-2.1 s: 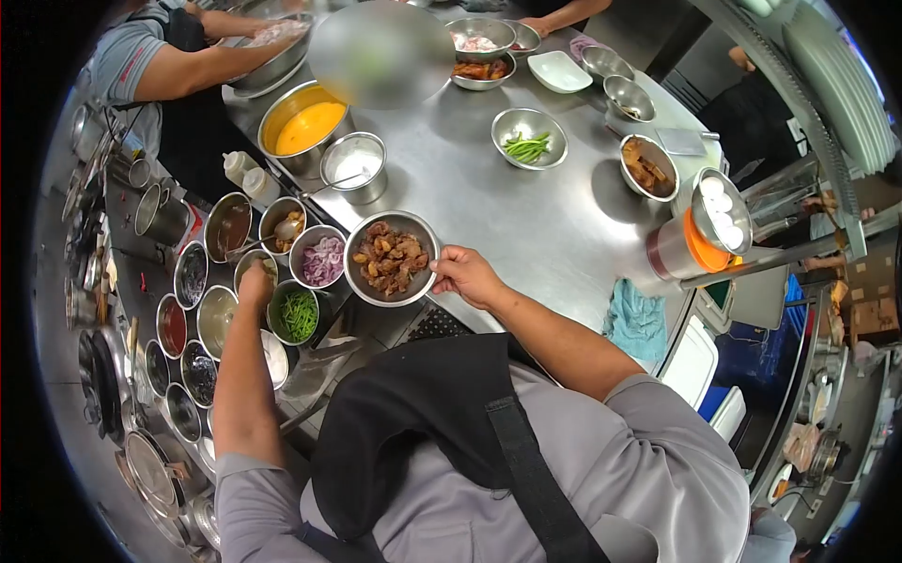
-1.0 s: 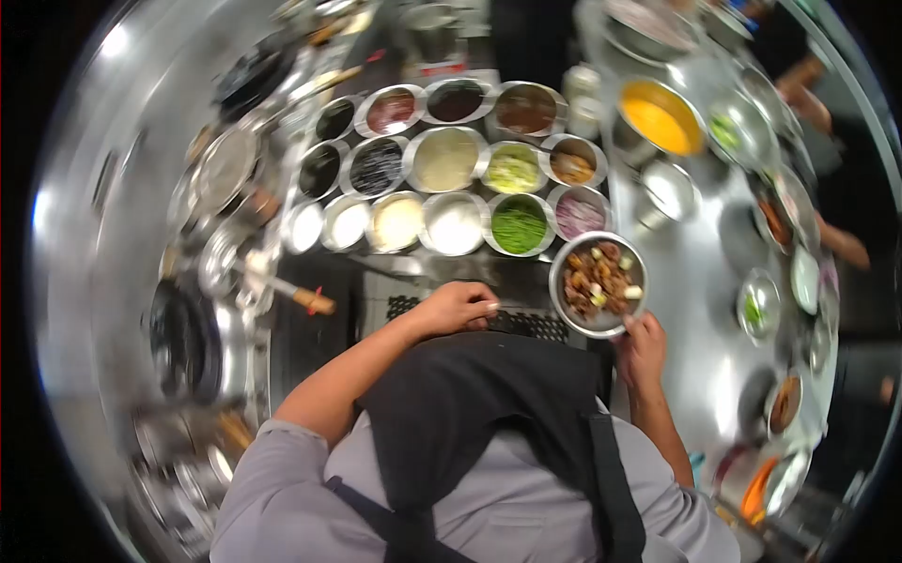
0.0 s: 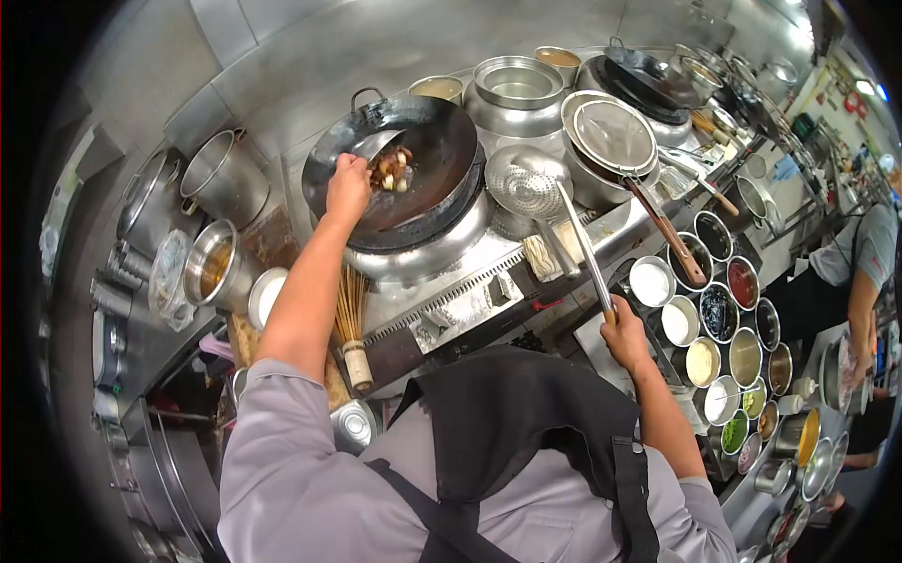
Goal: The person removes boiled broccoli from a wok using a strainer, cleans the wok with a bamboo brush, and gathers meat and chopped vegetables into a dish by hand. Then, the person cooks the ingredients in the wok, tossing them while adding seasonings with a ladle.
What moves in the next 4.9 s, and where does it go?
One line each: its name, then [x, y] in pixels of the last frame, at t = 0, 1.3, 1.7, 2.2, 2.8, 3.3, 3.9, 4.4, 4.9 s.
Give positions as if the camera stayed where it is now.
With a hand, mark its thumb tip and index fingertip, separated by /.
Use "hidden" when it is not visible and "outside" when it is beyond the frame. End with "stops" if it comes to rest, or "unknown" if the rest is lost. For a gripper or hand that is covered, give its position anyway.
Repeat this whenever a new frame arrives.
shallow steel bowl: [374, 148] [771, 467] [765, 553] [765, 553] [765, 553] hidden hidden hidden hidden
long steel ladle with wooden grip: [581, 239] [834, 429] [820, 427] [802, 399] [807, 371] [578, 195] [422, 183] [465, 171] [473, 199]
left hand: [364, 163]/[359, 165] [727, 443]/[724, 443] [698, 473]/[690, 470] [572, 312]/[564, 291] [574, 309]/[566, 291] [481, 256]/[478, 237] [432, 238]/[429, 240] [446, 230]/[439, 238] [431, 221]/[422, 207]
right hand: [607, 322]/[611, 296] [750, 467]/[757, 442] [752, 469]/[757, 454] [754, 432]/[755, 421] [777, 438]/[773, 416] [610, 318]/[614, 267] [511, 251]/[499, 218] [525, 229]/[507, 197] [541, 294]/[531, 256]

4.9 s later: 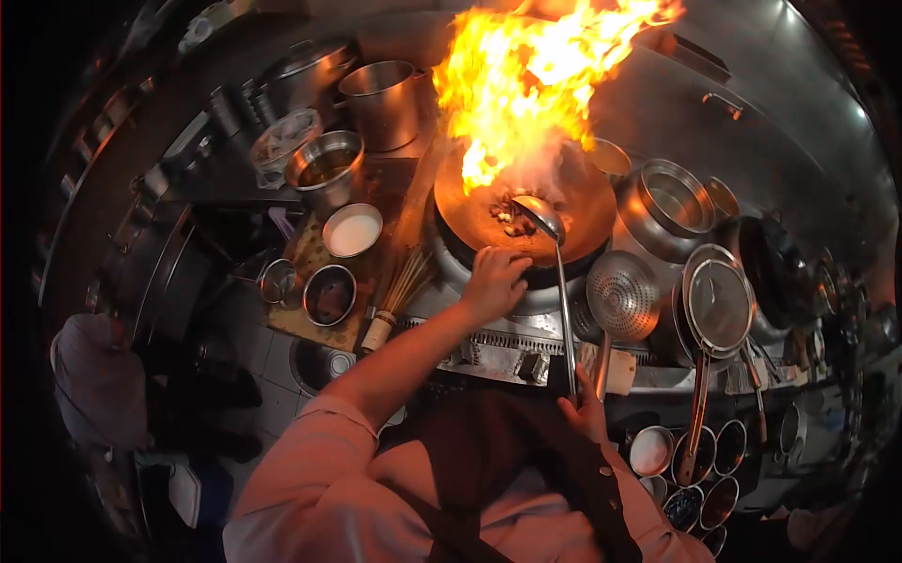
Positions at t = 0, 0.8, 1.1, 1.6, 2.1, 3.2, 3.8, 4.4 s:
long steel ladle with wooden grip: [564, 296] [354, 85] [345, 88] [403, 80] [585, 220] [399, 79] [368, 70] [509, 160]
left hand: [520, 281]/[522, 264] [318, 433]/[314, 430] [314, 448]/[312, 450] [324, 410]/[323, 407] [440, 350]/[443, 343] [384, 307]/[387, 289] [300, 317]/[300, 311] [401, 276]/[409, 264]
right hand: [559, 399]/[577, 364] [356, 97]/[359, 96] [349, 84]/[351, 85] [434, 77]/[427, 84] [585, 290]/[596, 257] [399, 100]/[414, 86] [380, 70]/[381, 74] [509, 208]/[524, 190]

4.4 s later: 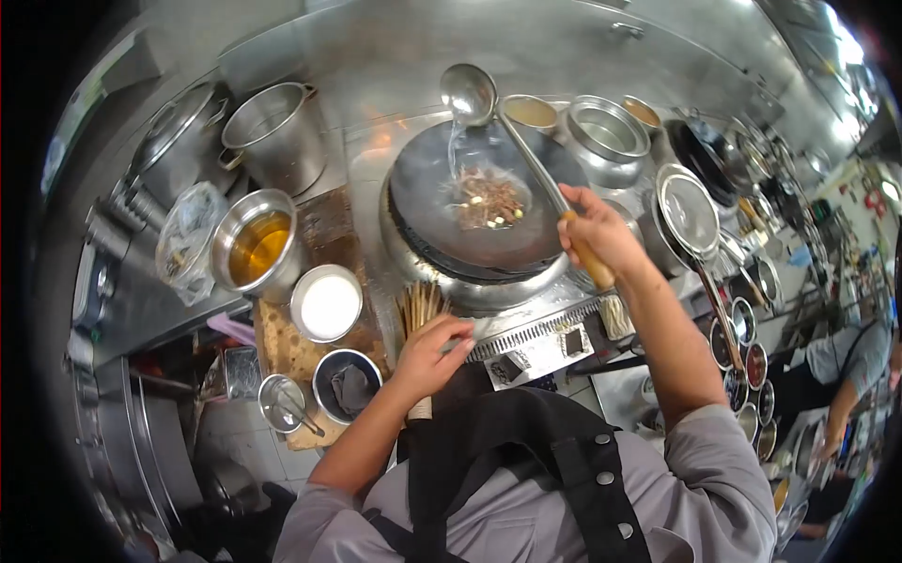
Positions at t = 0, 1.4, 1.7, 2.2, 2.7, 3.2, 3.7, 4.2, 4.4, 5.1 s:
long steel ladle with wooden grip: [533, 165] [766, 387] [773, 387] [782, 366] [709, 283] [750, 406] [745, 411] [761, 409] [767, 407] [627, 250]
left hand: [471, 341]/[470, 323] [564, 260]/[548, 259] [562, 261]/[548, 259] [562, 262]/[550, 263] [566, 265]/[550, 272] [565, 263]/[550, 266] [564, 262]/[546, 264] [562, 263]/[546, 266] [560, 263]/[546, 264] [565, 266]/[551, 272]
right hand: [564, 221]/[557, 192] [748, 422]/[748, 413] [758, 423]/[758, 409] [772, 414]/[766, 397] [710, 357]/[702, 331] [724, 451]/[731, 434] [723, 457]/[724, 441] [736, 461]/[739, 445] [742, 459]/[744, 442] [638, 301]/[630, 278]

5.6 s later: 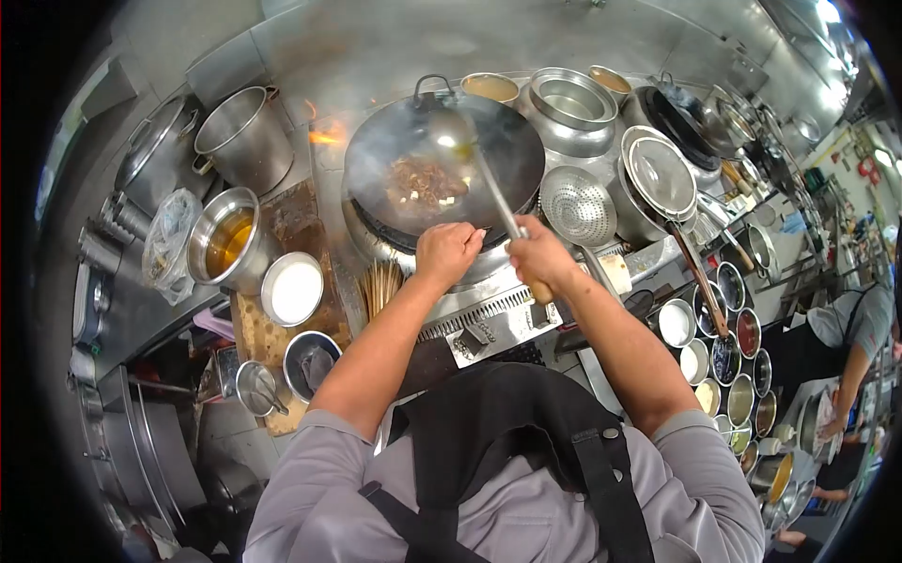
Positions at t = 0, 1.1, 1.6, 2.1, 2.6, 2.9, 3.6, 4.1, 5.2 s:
long steel ladle with wooden grip: [496, 197] [730, 426] [738, 434] [734, 428] [746, 428] [743, 432] [772, 426] [610, 232] [535, 188]
black wok: [444, 165] [515, 187] [522, 190] [514, 188] [509, 184] [505, 182] [498, 178] [462, 174] [480, 162]
left hand: [483, 234]/[474, 239] [499, 232]/[485, 237] [505, 231]/[486, 234] [502, 230]/[484, 231] [497, 230]/[483, 230] [497, 231]/[484, 232] [492, 230]/[482, 230] [496, 230]/[485, 238] [500, 224]/[488, 232]
right hand: [512, 243]/[513, 222] [699, 471]/[712, 454] [714, 480]/[720, 463] [707, 471]/[715, 458] [718, 474]/[726, 460] [719, 474]/[725, 461] [744, 481]/[752, 465] [605, 340]/[621, 305] [556, 221]/[548, 202]

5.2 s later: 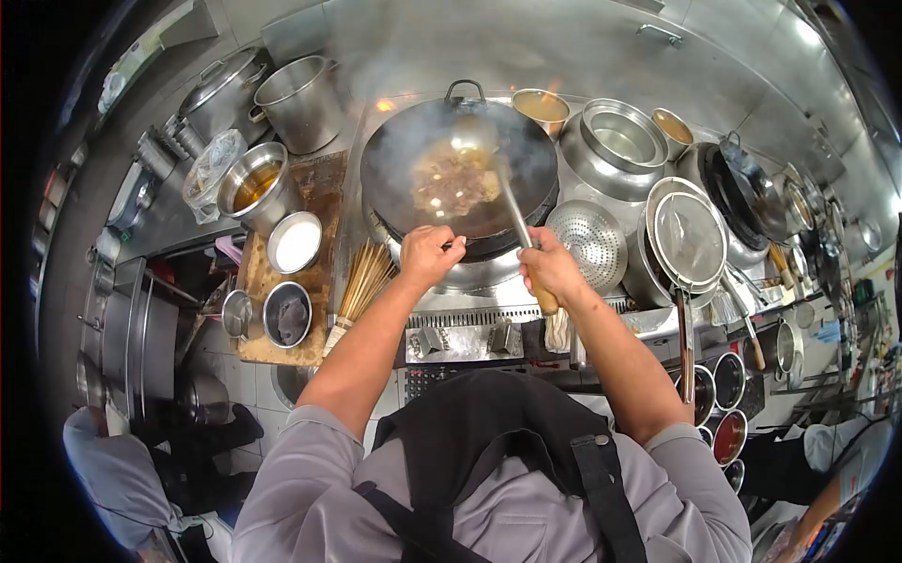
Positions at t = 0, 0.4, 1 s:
long steel ladle with wooden grip: [513, 211] [532, 220] [464, 218]
black wok: [459, 172] [449, 177] [423, 175]
right hand: [523, 250]/[527, 230] [533, 273]/[540, 250] [474, 267]/[486, 246]

